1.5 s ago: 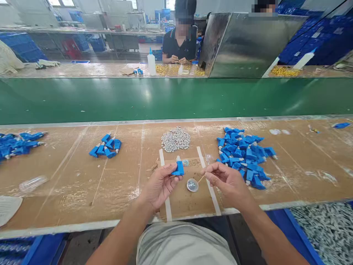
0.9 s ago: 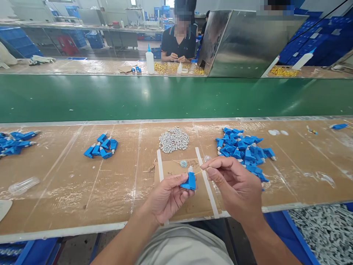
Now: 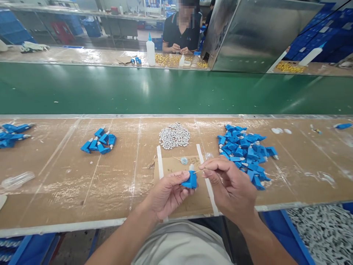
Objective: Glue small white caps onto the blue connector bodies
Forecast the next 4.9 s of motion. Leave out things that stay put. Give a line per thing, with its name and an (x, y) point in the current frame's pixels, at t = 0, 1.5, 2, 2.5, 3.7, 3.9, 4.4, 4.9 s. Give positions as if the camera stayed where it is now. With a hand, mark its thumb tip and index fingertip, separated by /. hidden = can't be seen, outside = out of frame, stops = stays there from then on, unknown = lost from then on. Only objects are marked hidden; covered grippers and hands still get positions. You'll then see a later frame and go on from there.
blue connector body: (191, 180) (161, 172) (162, 177) (165, 180) (180, 173) (180, 175) (179, 176) (182, 176)
thin wooden glue stick: (199, 171) (173, 159) hidden hidden hidden hidden hidden hidden
small white cap: hidden hidden hidden hidden (192, 163) (188, 166) (185, 168) hidden
left hand: (188, 174)/(192, 178) (159, 167)/(161, 168) (160, 171)/(160, 174) (160, 174)/(165, 176) (179, 163)/(180, 170) (180, 164)/(180, 171) (180, 166)/(179, 172) (183, 164)/(180, 177)
right hand: (208, 172)/(206, 173) (181, 144)/(180, 149) (178, 150)/(179, 154) (183, 145)/(187, 149) (195, 163)/(191, 166) (194, 166)/(189, 168) (197, 172)/(184, 172) (200, 170)/(188, 158)

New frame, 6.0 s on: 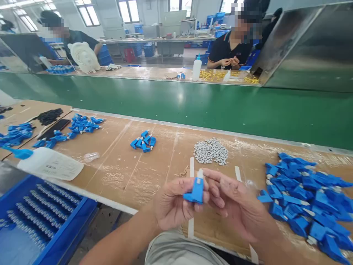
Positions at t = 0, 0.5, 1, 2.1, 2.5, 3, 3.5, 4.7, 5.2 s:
blue connector body: (196, 191) (194, 197) (207, 197) (218, 204) (216, 210) (202, 197) (192, 189) (220, 193) (216, 193)
small white cap: (199, 181) (194, 187) hidden hidden hidden (203, 188) (190, 180) (210, 190) hidden
left hand: (198, 185)/(207, 190) (197, 194)/(204, 194) (206, 186)/(211, 193) (218, 194)/(214, 204) (216, 200)/(216, 209) (203, 189)/(216, 194) (196, 189)/(199, 186) (209, 191)/(221, 174) (209, 189)/(224, 182)
right hand: (221, 184)/(202, 175) (215, 192)/(200, 182) (215, 185)/(199, 182) (226, 197)/(212, 188) (234, 202)/(211, 189) (245, 201)/(219, 182) (243, 208)/(228, 202) (214, 201)/(227, 184) (211, 202)/(219, 188)

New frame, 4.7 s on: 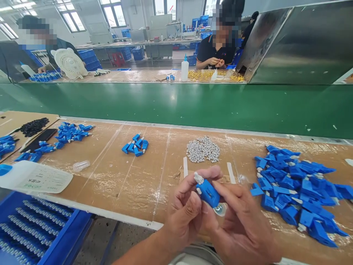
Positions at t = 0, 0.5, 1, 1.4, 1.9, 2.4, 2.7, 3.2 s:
left hand: (196, 193)/(208, 174) (197, 191)/(211, 182) (198, 189)/(210, 187) (198, 186)/(212, 182) (188, 179)/(212, 180) (199, 183)/(212, 177) (198, 183)/(209, 175) (219, 201)/(214, 177)
right hand: (205, 202)/(214, 184) (201, 203)/(207, 188) (200, 203)/(206, 190) (200, 199)/(208, 188) (201, 202)/(207, 188) (215, 190)/(204, 189) (214, 189)/(202, 185) (213, 197)/(199, 189)

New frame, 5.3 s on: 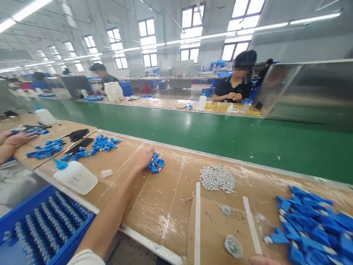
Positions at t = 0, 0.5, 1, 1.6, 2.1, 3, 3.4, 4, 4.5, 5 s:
blue connector body: hidden hidden hidden (272, 211) (258, 213) (210, 202) (222, 217) (230, 229) stops
thin wooden glue stick: hidden hidden hidden hidden hidden (236, 236) (251, 229) (240, 219) (236, 217) (234, 219)

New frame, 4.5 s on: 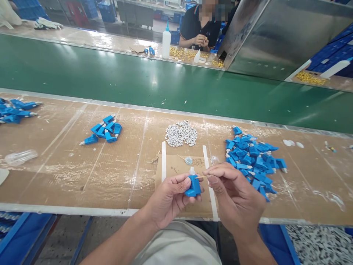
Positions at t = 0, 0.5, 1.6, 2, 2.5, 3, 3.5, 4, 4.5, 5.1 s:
blue connector body: (194, 185) (192, 185) (153, 164) (159, 167) (161, 167) (160, 167) (175, 161) (194, 170) (193, 171) (194, 177)
thin wooden glue stick: (202, 176) (200, 178) (180, 156) stops
small white cap: hidden hidden hidden hidden hidden hidden (197, 146) (212, 161) (211, 163) (204, 168)
left hand: (193, 179)/(202, 181) (193, 178)/(201, 182) (153, 166)/(159, 158) (159, 164)/(164, 161) (159, 163)/(165, 160) (158, 164)/(163, 160) (173, 155)/(180, 153) (192, 162)/(197, 159) (190, 164)/(198, 166) (195, 172)/(198, 176)
right hand: (211, 178)/(210, 177) (208, 180)/(204, 180) (195, 144)/(193, 146) (189, 143)/(188, 145) (186, 142)/(185, 145) (183, 142)/(183, 145) (198, 146)/(194, 145) (213, 162)/(210, 161) (212, 163)/(208, 165) (210, 167)/(207, 174)

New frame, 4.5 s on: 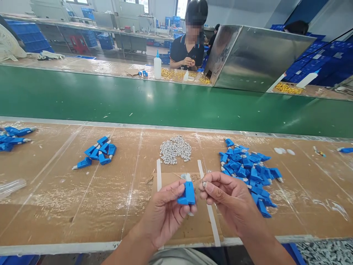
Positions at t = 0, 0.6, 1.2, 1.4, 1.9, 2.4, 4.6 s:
blue connector body: (188, 194) (189, 200) (189, 200) (190, 200) (189, 197) (193, 200) hidden
small white cap: (204, 185) (198, 190) (194, 192) (194, 192) hidden hidden hidden
left hand: (185, 186)/(193, 187) (190, 194)/(193, 199) (188, 194)/(188, 198) (188, 193)/(190, 197) (188, 189)/(189, 193) (193, 188)/(196, 202) unknown
right hand: (205, 185)/(202, 186) (203, 189)/(201, 197) (202, 193)/(197, 197) (203, 193)/(196, 197) (211, 184)/(206, 177) (202, 191)/(189, 185) (227, 129)/(228, 127)

